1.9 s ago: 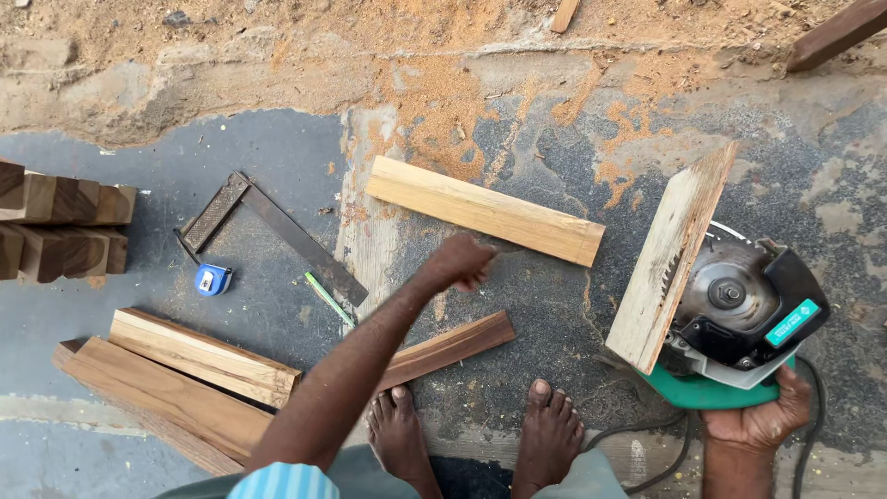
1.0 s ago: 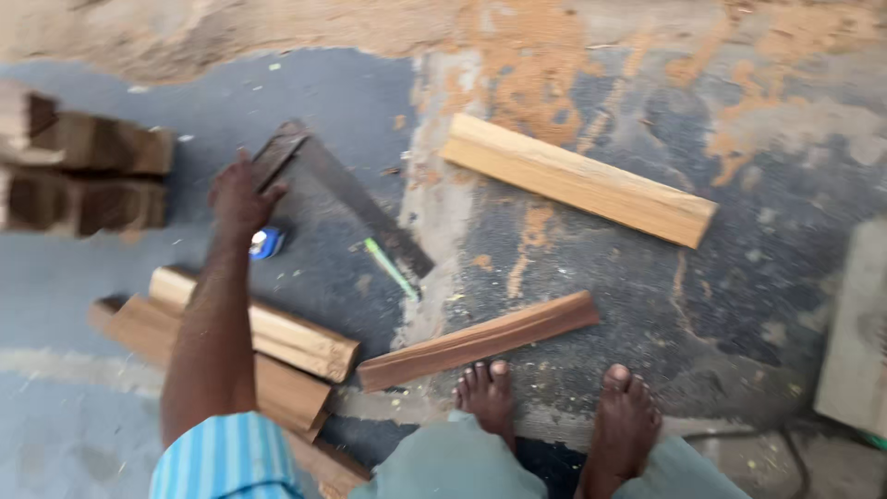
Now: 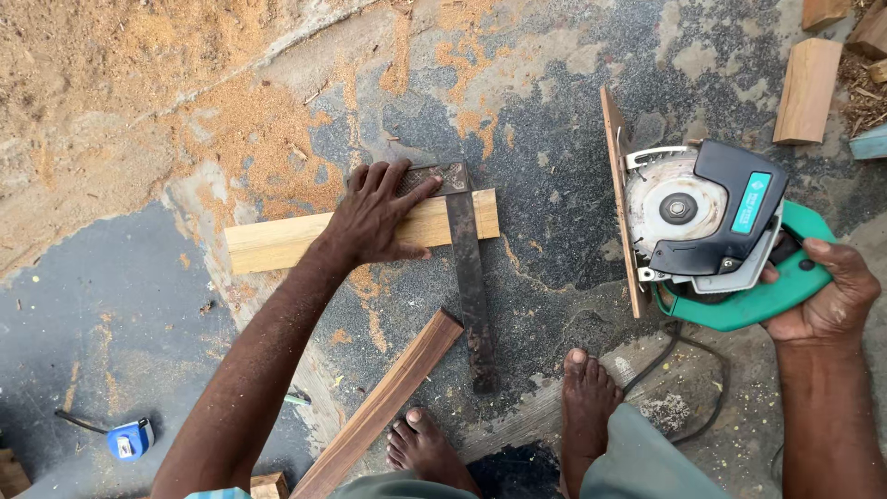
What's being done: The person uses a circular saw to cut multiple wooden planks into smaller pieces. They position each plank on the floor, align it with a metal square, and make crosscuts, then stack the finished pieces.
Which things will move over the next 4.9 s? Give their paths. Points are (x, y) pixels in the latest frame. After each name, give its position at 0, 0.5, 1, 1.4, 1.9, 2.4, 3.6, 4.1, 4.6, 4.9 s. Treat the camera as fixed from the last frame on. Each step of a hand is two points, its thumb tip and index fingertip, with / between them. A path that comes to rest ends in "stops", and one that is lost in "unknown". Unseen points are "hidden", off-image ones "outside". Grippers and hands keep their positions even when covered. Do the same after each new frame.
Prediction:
green circular saw with plywood base: (700, 222) (612, 207) (586, 206) (579, 190) (576, 176) (581, 168) (607, 167) (608, 165) (606, 167) (608, 158)
metal try square: (462, 222) (462, 188) (466, 171) (475, 158) (473, 156) (472, 153) (500, 156) (501, 157) (506, 171) (510, 170)
left hand: (427, 266)/(432, 180) (455, 230)/(420, 149) (448, 212)/(442, 138) (462, 200)/(448, 120) unknown
right hand: (809, 248)/(777, 221) (660, 257)/(678, 191) (619, 250)/(636, 186) (629, 225)/(635, 161) (623, 205)/(624, 141) (631, 198)/(626, 136) (667, 199)/(656, 130) (664, 199)/(659, 129) (661, 198)/(662, 134) (662, 187)/(663, 121)

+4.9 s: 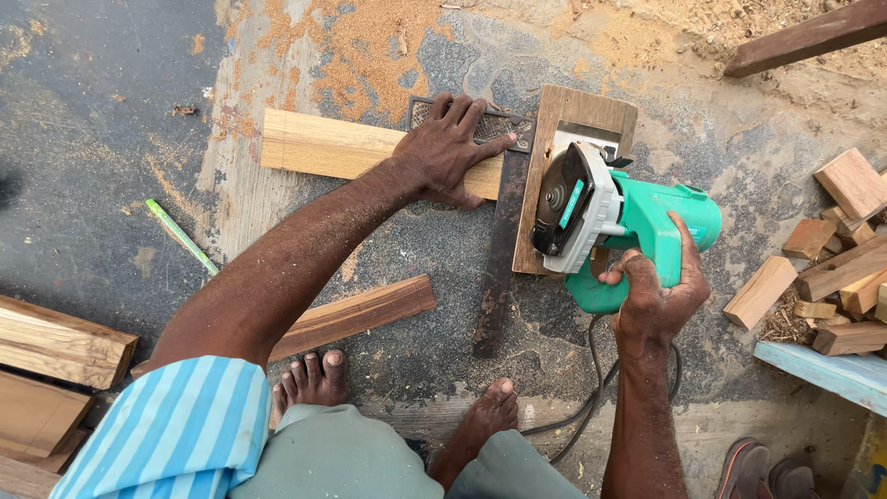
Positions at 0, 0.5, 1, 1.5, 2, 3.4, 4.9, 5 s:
green circular saw with plywood base: (607, 208) (610, 202) (649, 168) (701, 303) (713, 301) (709, 290) (703, 297) (703, 297)
metal try square: (513, 173) (516, 182) (510, 199) (454, 246) (408, 281) stops
pale yellow wooden plank: (399, 157) (399, 157) (399, 157) (399, 157) (404, 150) (404, 122) (411, 126) (411, 126)
left hand: (476, 210)/(511, 140) (479, 216)/(513, 147) (469, 226)/(507, 158) (443, 228)/(439, 183) (443, 171)/(443, 148) (454, 123)/(440, 122) (450, 137)/(445, 125) (450, 137)/(445, 125)
right hand: (635, 255)/(664, 207) (643, 247)/(670, 199) (692, 213)/(717, 170) (740, 374)/(728, 361) (754, 364)/(743, 351) (753, 359)/(741, 345) (744, 370)/(724, 333) (743, 369)/(723, 334)

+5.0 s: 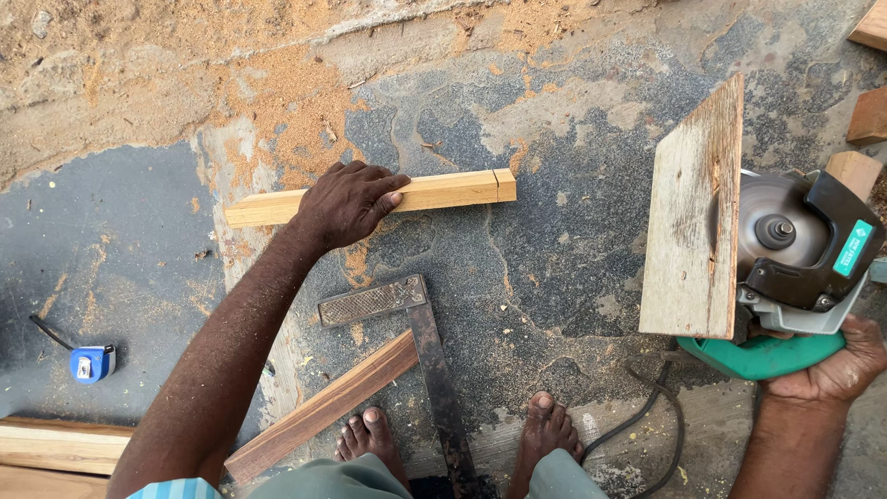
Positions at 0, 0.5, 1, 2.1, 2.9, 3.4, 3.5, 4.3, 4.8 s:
green circular saw with plywood base: (766, 243) (749, 258) (699, 258) (690, 259) (697, 249) (695, 255) (696, 254) (583, 257) (551, 232)
metal try square: (423, 324) (423, 324) (423, 324) (423, 324) (423, 324) (415, 237) (425, 198) (447, 196) (451, 181)
pale yellow wooden plank: (370, 197) (371, 208) (382, 231) (380, 230) (357, 215) stops
left hand: (400, 195)/(403, 180) (398, 214)/(403, 188) (384, 235)/(395, 199) (365, 236)/(363, 199) (373, 249)/(369, 262) (385, 237)/(375, 199) (397, 196)/(397, 157) (439, 243)/(434, 162) (446, 222)/(433, 143)
right hand: (849, 319)/(812, 278) (833, 324)/(810, 288) (777, 333)/(761, 294) (749, 338)/(734, 284) (752, 335)/(738, 277) (755, 334)/(740, 280) (755, 333)/(738, 279) (618, 313)/(645, 250) (577, 281)/(600, 224)

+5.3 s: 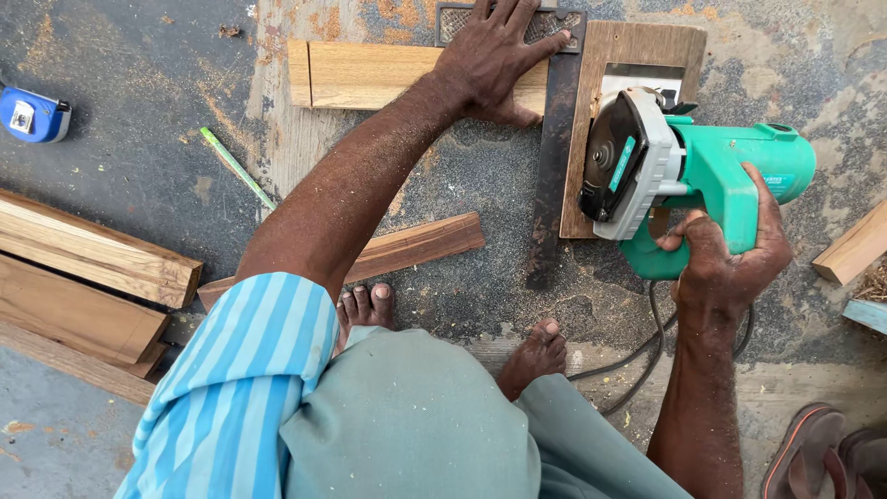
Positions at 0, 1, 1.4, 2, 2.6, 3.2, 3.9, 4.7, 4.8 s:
green circular saw with plywood base: (672, 162) (681, 140) (687, 124) (697, 90) outside (794, 235) (800, 235) (749, 210) (711, 242)
metal try square: (561, 80) (565, 81) (568, 81) (571, 77) (575, 81) (501, 176) (401, 222) stops
pale yellow wooden plank: (441, 79) (441, 79) (441, 79) (441, 79) (441, 79) (441, 79) (456, 84) (411, 21) outside
left hand: (533, 126)/(564, 31) (531, 127)/(566, 34) (535, 131)/(565, 38) (542, 127)/(571, 34) (542, 130)/(574, 38) (469, 160)/(474, 110) (446, 130)/(456, 62) (404, 57)/(399, 5) (324, 38)/outside
right hand: (699, 217)/(728, 165) (710, 198)/(740, 140) (712, 180)/(747, 121) (723, 139)/(761, 80) (779, 14)/outside (836, 312)/(823, 298) (836, 304)/(808, 284) (588, 281)/(587, 292) (555, 298)/(546, 312)

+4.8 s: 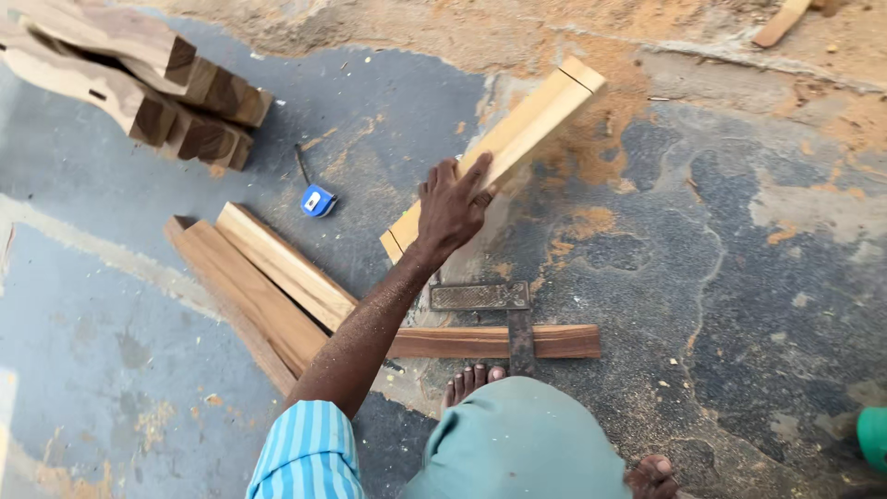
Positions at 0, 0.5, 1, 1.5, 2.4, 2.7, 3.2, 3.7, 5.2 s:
green circular saw with plywood base: (873, 437) outside outside outside outside outside outside (878, 389) (799, 347)
metal try square: (520, 322) (520, 322) (507, 336) (450, 390) (456, 389) (444, 390) (650, 286) (669, 270) hidden
pale yellow wooden plank: (492, 159) (367, 163) stops
left hand: (488, 189)/(483, 155) (446, 311)/(436, 273) (460, 333)/(451, 295) (427, 385)/(411, 363) (486, 288)/(477, 268) (412, 383)/(386, 361) (588, 255)/(612, 222) (628, 283)/(662, 231) unknown
right hand: (663, 450)/(652, 464) (667, 463)/(662, 484) (648, 467)/(650, 473) (656, 461)/(657, 467) (640, 473)/(645, 485) (687, 469)/(682, 479) outside outside (826, 412)/(870, 363)

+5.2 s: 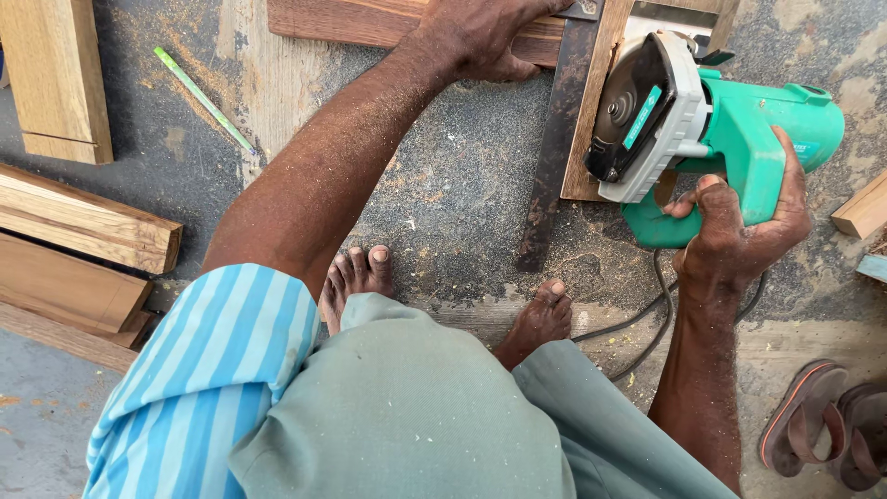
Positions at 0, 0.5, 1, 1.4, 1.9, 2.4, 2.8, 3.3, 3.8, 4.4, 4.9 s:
green circular saw with plywood base: (693, 125) (695, 123) (695, 108) (701, 99) (703, 97) (717, 82) outside (814, 170) (799, 179) (804, 178) (796, 181)
metal try square: hidden hidden hidden (581, 48) (582, 50) (586, 57) (581, 66) (527, 88) (446, 209) stops
narrow reddish-brown wooden plank: (430, 25) (430, 25) (430, 25) (430, 25) (430, 25) (430, 25) (430, 25) (430, 25) (444, 38) (441, 27) (426, 36)
right hand: (714, 187)/(756, 126) (717, 187)/(761, 122) (723, 173)/(766, 112) (730, 159)/(776, 100) (736, 157)/(784, 91) (749, 138)/(792, 73) (792, 38)/outside (863, 252)/(850, 243) (830, 261)/(818, 247) (825, 272)/(817, 254) (825, 266)/(810, 257)

